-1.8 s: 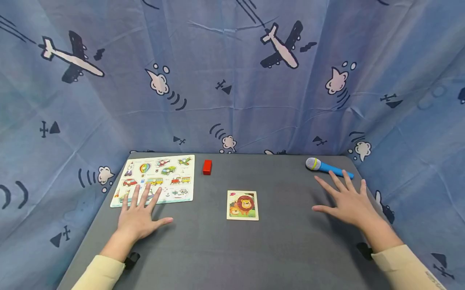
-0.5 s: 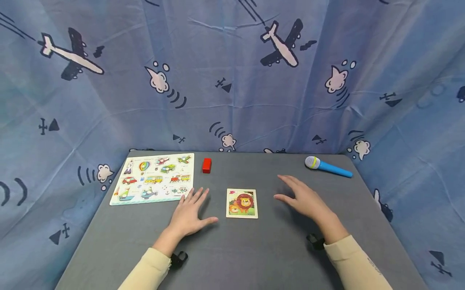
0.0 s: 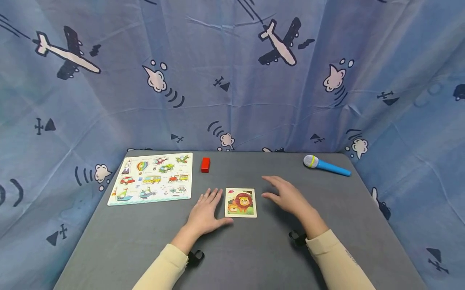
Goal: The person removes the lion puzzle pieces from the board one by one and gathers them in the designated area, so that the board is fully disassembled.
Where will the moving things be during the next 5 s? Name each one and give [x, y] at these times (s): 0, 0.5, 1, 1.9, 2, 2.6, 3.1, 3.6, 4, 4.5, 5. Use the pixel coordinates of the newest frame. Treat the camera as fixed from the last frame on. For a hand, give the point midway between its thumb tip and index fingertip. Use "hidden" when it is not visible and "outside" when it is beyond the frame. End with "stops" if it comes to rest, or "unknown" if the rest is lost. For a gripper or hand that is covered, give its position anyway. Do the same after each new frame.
cream puzzle piece with red mark: [232, 193] [232, 193] [232, 193] [231, 193] [231, 193] [232, 192] [231, 191] [242, 182] [256, 182] [270, 185] [272, 186]
right hand: [270, 186] [255, 185] [242, 189] [237, 194] [237, 195] [237, 193] [237, 191] [249, 180] [263, 179] [276, 182] [278, 183]

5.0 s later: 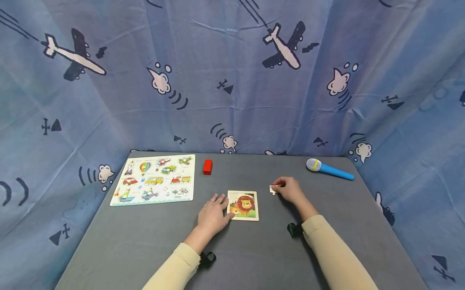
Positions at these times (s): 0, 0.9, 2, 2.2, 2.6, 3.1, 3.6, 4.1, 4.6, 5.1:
cream and brown mane puzzle piece: [243, 197] [243, 197] [243, 197] [241, 197] [243, 196] [244, 195] [252, 188] [271, 184] [285, 186] [289, 189]
right hand: [280, 186] [272, 178] [244, 198] [244, 199] [245, 199] [246, 198] [257, 185] [278, 181] [292, 182] [295, 186]

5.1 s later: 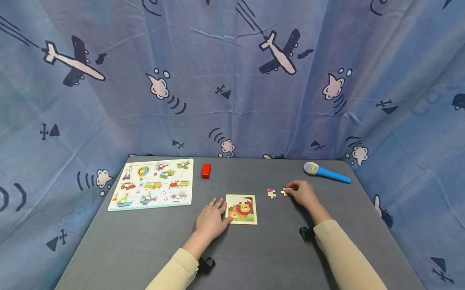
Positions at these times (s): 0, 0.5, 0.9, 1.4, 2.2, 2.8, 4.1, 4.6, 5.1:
dark-cornered mane puzzle piece: [248, 201] [248, 201] [248, 201] [248, 201] [249, 201] [249, 198] [296, 189] [302, 193] [302, 194]
right hand: [292, 189] [290, 181] [280, 181] [263, 189] [251, 204] [253, 198] [303, 184] [308, 189] [307, 186]

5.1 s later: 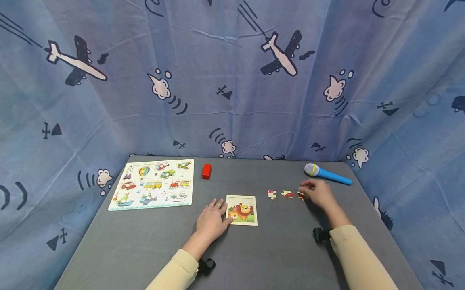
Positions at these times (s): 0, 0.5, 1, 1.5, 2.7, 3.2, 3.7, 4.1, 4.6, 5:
green and orange puzzle piece: [233, 210] [233, 210] [233, 210] [233, 210] [234, 209] [234, 208] [234, 207] [234, 205] [252, 193] [267, 197]
right hand: [307, 187] [293, 184] [271, 191] [252, 198] [239, 208] [239, 206] [239, 207] [239, 206] [261, 192] [276, 194]

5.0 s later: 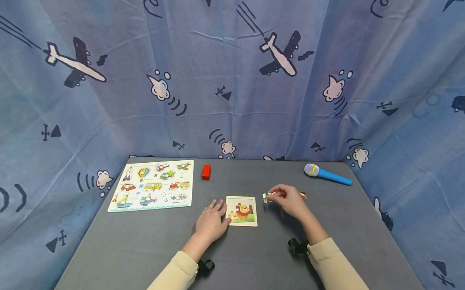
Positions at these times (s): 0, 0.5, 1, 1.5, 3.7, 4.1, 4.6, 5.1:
green and orange puzzle piece: [267, 197] [273, 207] [273, 208] hidden [275, 208] stops
red-brown lion face puzzle piece: [242, 210] [242, 210] [242, 210] [242, 210] [242, 208] [251, 203] [279, 204] [290, 208]
right hand: [276, 194] [282, 204] [282, 201] [264, 195] [247, 203] [257, 196] [284, 196] [294, 201]

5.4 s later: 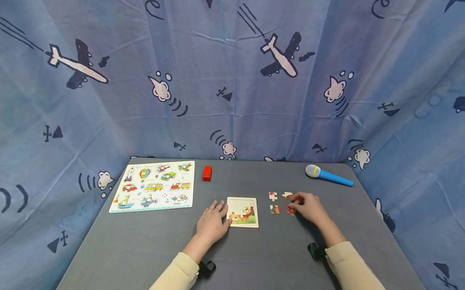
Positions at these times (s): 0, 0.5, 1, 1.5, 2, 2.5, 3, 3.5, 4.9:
yellow and brown lion puzzle piece: [250, 211] [250, 211] [250, 211] [250, 211] [249, 210] [249, 209] [250, 209] [251, 209] [304, 210]
right hand: [297, 201] [290, 195] [272, 197] [256, 205] [253, 211] [254, 208] [255, 209] [256, 206] [313, 205]

